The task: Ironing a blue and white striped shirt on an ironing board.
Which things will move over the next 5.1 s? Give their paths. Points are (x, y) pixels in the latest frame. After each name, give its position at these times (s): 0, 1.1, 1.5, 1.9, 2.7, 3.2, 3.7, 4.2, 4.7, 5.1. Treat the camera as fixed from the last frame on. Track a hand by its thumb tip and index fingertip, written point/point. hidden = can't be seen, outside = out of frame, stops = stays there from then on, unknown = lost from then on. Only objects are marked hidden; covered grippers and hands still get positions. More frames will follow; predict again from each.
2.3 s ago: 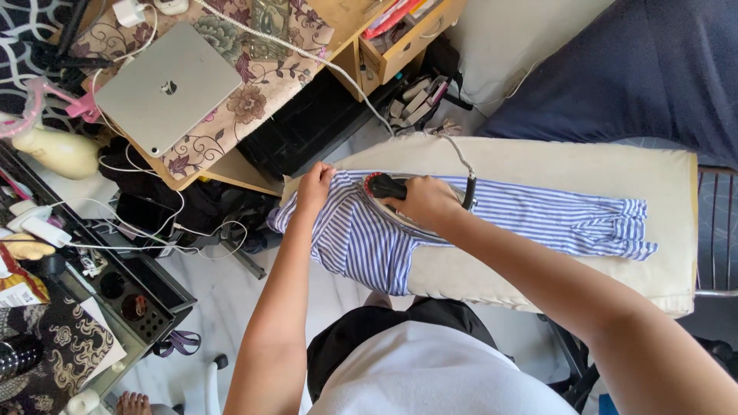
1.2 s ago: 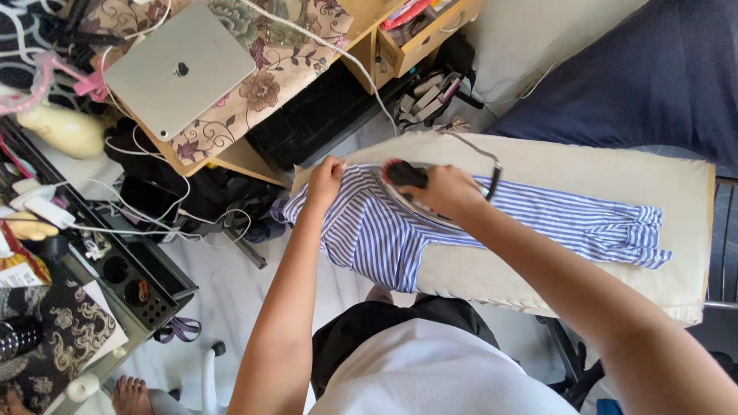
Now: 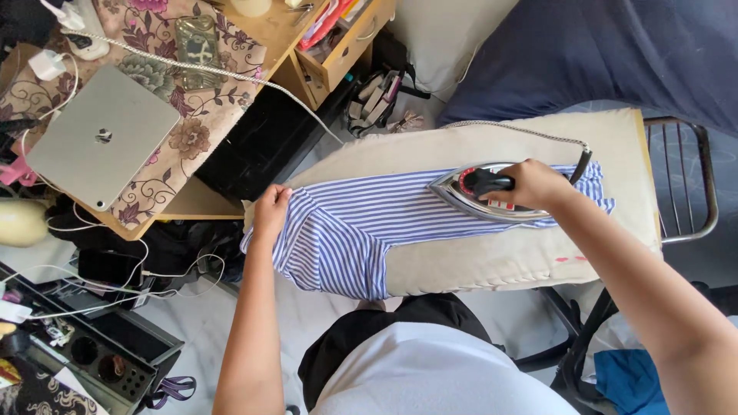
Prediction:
black and silver clothes iron: (503, 191) (550, 203) (581, 205) (536, 223) (693, 214) (670, 207) (698, 198) stops
blue and white striped shirt: (381, 219) (376, 219) (376, 219) (376, 219) (376, 219) (353, 221) (360, 220) (287, 106) (379, 212) (377, 214)
left hand: (289, 191)/(287, 193) (454, 216)/(454, 185) (453, 216)/(455, 186) (454, 218)/(456, 186) (412, 207)/(410, 184) (309, 226)/(284, 203) (295, 209)/(281, 204) (154, 17)/(144, 6) (337, 264)/(344, 258) (358, 250)/(357, 245)
right hand: (481, 202)/(497, 191) (530, 181)/(545, 197) (575, 177)/(585, 199) (525, 200)/(533, 215) (682, 189)/(684, 203) (664, 183)/(672, 192) (538, 196)/(549, 174) (655, 91)/(677, 79) (618, 219)/(618, 207) (477, 215)/(478, 193)

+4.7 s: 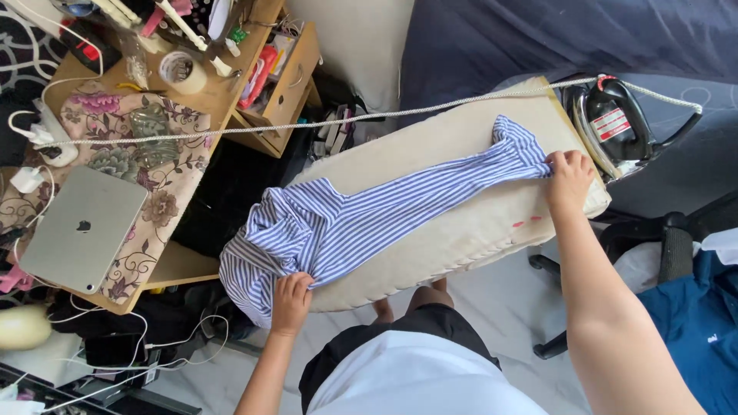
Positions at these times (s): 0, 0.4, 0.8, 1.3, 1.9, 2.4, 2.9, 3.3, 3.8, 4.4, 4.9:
black and silver clothes iron: (612, 124) (612, 124) (612, 124) (612, 124) (607, 126) (615, 139) (453, 184) (399, 211) (342, 253) (415, 200) (487, 165)
blue and white striped shirt: (346, 231) (347, 233) (347, 226) (361, 219) (348, 231) (348, 231) (348, 231) (348, 231) (343, 221) (360, 223) (360, 223)
left hand: (309, 287)/(311, 279) (321, 269)/(318, 264) (394, 249)/(393, 227) (399, 243)/(396, 239) (504, 186)/(507, 157) (374, 197)/(366, 187) (335, 237)/(323, 215) (305, 253)/(288, 237) (278, 252)/(279, 239) (349, 225)/(341, 206) (358, 225)/(344, 202)
right hand: (555, 172)/(549, 161) (418, 206)/(411, 186) (457, 197)/(460, 171) (529, 131)/(535, 120) (601, 103)/(624, 100) (592, 124)/(604, 123) (436, 197)/(451, 180) (377, 221)/(390, 204) (326, 272)/(342, 247) (396, 204)/(417, 189) (463, 153)/(490, 156)

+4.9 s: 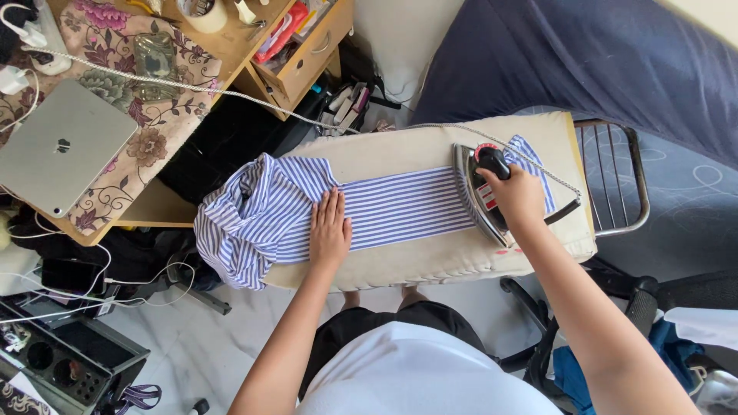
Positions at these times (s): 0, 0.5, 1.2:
black and silver clothes iron: (494, 191) (511, 229) (594, 215)
right hand: (474, 173)/(499, 182) (504, 206)/(524, 222) (595, 190)/(611, 195)

